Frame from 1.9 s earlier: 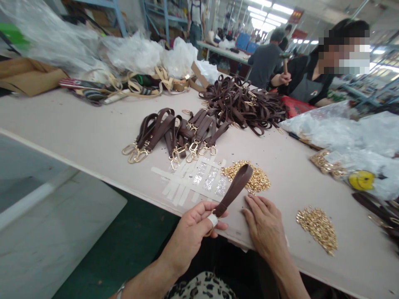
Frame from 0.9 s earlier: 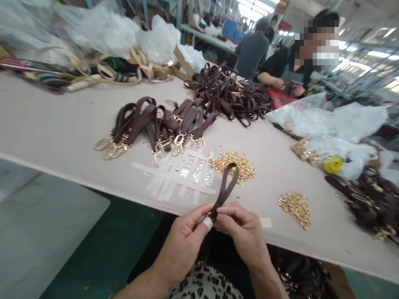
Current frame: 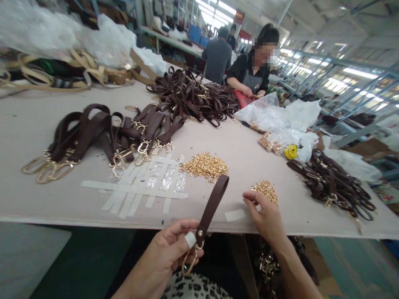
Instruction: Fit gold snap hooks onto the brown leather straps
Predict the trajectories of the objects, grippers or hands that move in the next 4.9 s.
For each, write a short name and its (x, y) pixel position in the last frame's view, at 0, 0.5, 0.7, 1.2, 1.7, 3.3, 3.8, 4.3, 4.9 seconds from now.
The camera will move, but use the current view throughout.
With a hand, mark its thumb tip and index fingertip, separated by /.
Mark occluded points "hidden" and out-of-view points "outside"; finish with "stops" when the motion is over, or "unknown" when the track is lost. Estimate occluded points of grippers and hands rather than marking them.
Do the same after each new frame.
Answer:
brown leather loop strap with gold snap hook: (210, 212) (203, 213) (204, 207) (206, 201) (206, 199) hidden (330, 183) hidden hidden
left hand: (200, 231)/(202, 226) (189, 234)/(193, 213) (181, 234)/(195, 214) (189, 223)/(196, 221) (186, 229)/(194, 221) unknown
right hand: (245, 201)/(242, 198) (253, 196)/(249, 195) (254, 196)/(251, 195) (200, 231)/(199, 230) (195, 229)/(197, 226) unknown

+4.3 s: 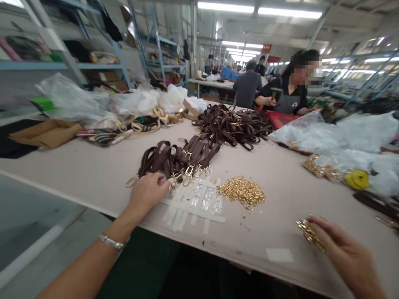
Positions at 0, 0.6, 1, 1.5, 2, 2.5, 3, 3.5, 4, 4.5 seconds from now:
brown leather loop strap with gold snap hook: hidden (171, 166) (169, 167) (193, 194) (200, 193) (219, 218) (218, 226) (226, 218) (226, 223) (234, 227)
left hand: (169, 180)/(164, 180) (175, 182)/(172, 179) (172, 180)/(172, 183) (185, 219)/(188, 207) (194, 224)/(196, 209) (198, 235)/(203, 224) (221, 261)/(221, 244) (220, 257)/(229, 239) (223, 260)/(231, 242) (220, 263)/(230, 247)
right hand: (302, 230)/(298, 223) (249, 228)/(240, 221) (242, 219)/(240, 218) (247, 221)/(240, 218) (247, 223)/(238, 221) (249, 223)/(239, 222) (231, 252)/(232, 250) (227, 252)/(228, 250) (231, 254)/(231, 254) (227, 259)/(232, 255)

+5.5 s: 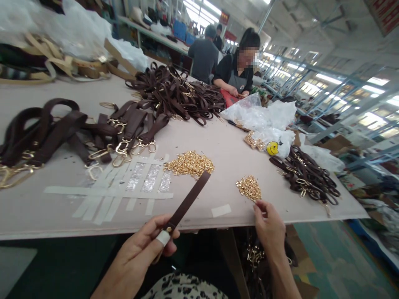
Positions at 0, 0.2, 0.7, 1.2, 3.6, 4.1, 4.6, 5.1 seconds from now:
brown leather loop strap with gold snap hook: (186, 203) (182, 205) (196, 205) (194, 200) hidden hidden hidden hidden
brown leather loop strap with gold snap hook: hidden hidden hidden hidden (15, 135) (23, 137) (77, 164) (164, 195)
left hand: (170, 232)/(174, 220) (171, 234)/(176, 222) (173, 237)/(181, 217) (176, 236)/(179, 230) (4, 161)/outside outside (52, 198)/(68, 184) (152, 227)/(159, 215)
right hand: (254, 206)/(254, 203) (260, 204)/(258, 200) (248, 208)/(251, 203) (186, 232)/(185, 229) unknown

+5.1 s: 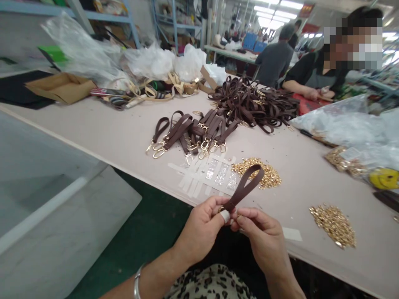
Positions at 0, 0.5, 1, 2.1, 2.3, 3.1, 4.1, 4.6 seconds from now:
brown leather loop strap with gold snap hook: (242, 189) (242, 194) (254, 199) (250, 196) (263, 208) (263, 202) hidden hidden
left hand: (234, 213)/(238, 205) (235, 219)/(245, 207) (232, 226)/(242, 210) (240, 219)/(240, 209) (248, 225)/(244, 216) (242, 222)/(254, 217) unknown
right hand: (238, 217)/(236, 215) (237, 218)/(235, 216) (240, 221)/(242, 223) (313, 206)/(307, 204) (301, 210)/(299, 207) (249, 226)/(250, 226) unknown

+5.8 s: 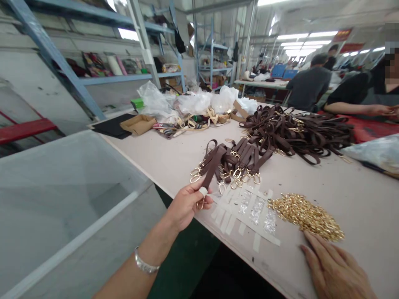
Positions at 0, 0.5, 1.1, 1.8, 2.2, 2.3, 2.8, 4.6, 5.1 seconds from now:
brown leather loop strap with gold snap hook: (212, 169) (265, 216) (301, 240) (325, 259) (292, 230) (289, 230) (298, 244) outside hidden
left hand: (210, 191)/(211, 186) (267, 250)/(271, 240) (286, 273)/(304, 256) (292, 289)/(301, 274) (276, 254)/(274, 238) (274, 252)/(273, 239) (291, 275)/(288, 255) outside/(302, 291) (277, 266)/(287, 256)
right hand: (310, 262)/(299, 248) (307, 262)/(304, 254) (292, 278)/(289, 272) (297, 283)/(310, 289) outside outside outside outside/(299, 290) unknown

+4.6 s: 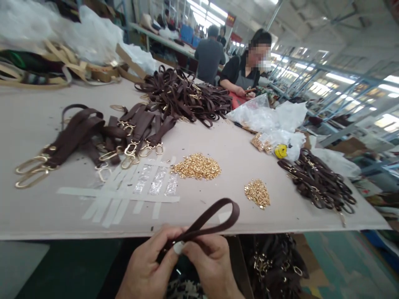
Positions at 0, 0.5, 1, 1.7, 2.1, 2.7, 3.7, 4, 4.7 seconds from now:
brown leather loop strap with gold snap hook: (70, 134) (70, 134) (69, 140) (68, 140) (60, 151) (176, 190) (190, 197) (185, 194) (177, 195)
left hand: (183, 244)/(187, 233) (166, 230)/(173, 216) (49, 164)/(45, 165) (43, 173)/(45, 171) (20, 185)/(28, 177) (164, 221)/(170, 207) (176, 227)/(182, 207) (166, 221)/(173, 206) (173, 224)/(176, 218)

